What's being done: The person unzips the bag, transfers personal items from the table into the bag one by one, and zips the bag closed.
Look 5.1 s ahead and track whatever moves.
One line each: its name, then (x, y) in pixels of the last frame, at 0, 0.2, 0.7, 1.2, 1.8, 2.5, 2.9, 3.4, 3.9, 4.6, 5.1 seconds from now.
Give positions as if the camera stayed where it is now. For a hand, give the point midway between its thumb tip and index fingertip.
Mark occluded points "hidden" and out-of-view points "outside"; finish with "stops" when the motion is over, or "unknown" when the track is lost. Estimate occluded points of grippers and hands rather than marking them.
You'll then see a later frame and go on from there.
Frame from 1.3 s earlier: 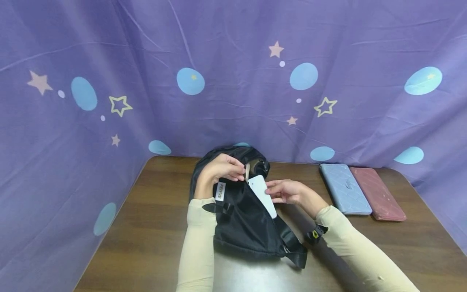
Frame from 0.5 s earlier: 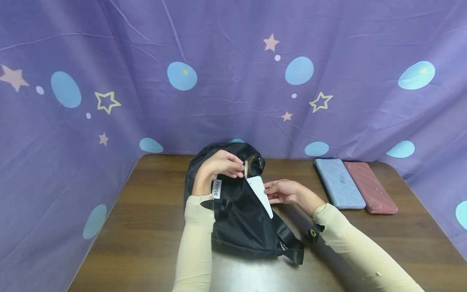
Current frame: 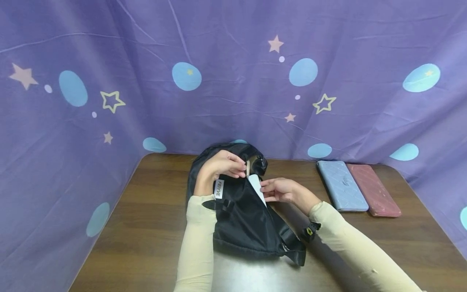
white phone: (255, 193) (254, 191) (256, 187) (256, 182) hidden hidden hidden hidden hidden hidden hidden
right hand: (254, 188) (253, 189) (252, 189) (251, 184) (246, 183) (243, 184) (241, 185) (239, 188) (242, 186) (248, 181) (266, 168)

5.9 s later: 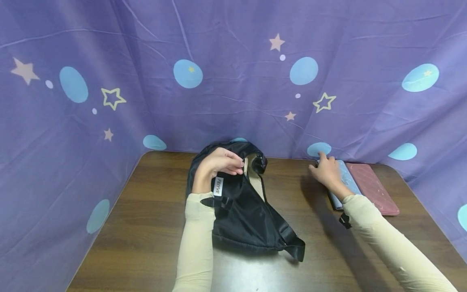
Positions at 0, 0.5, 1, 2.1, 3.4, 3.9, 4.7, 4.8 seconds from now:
light blue wallet: (344, 182) (344, 182) (340, 185) (334, 186) stops
right hand: (309, 159) (319, 164) (328, 167) stops

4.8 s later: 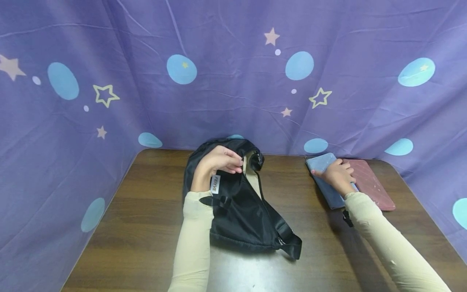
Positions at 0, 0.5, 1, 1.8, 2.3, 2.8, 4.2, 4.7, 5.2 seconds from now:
light blue wallet: (331, 181) (331, 180) (331, 180) (327, 184) (311, 184) (302, 183) (287, 171) (279, 166) (275, 165)
right hand: (323, 167) (322, 166) (326, 169) (322, 174) (307, 175) (300, 174) (290, 166) (283, 162) (278, 162)

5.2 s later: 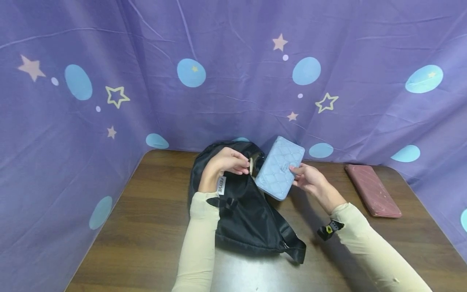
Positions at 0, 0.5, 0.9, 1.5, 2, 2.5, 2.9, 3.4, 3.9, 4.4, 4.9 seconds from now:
light blue wallet: (280, 168) (276, 175) (273, 181) (269, 189) (265, 191) (263, 189) (263, 187) (261, 184) (261, 183) (257, 177) (259, 180)
right hand: (284, 165) (279, 171) (275, 176) (271, 183) (264, 185) (257, 186) (255, 187) (252, 189) (251, 185) (247, 183) (253, 187)

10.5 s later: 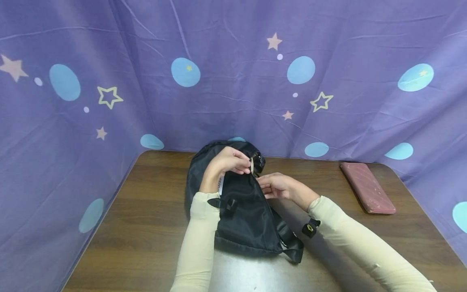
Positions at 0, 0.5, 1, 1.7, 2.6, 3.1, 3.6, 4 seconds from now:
right hand: (249, 183) (283, 160) (317, 152) (341, 158) (353, 169) unknown

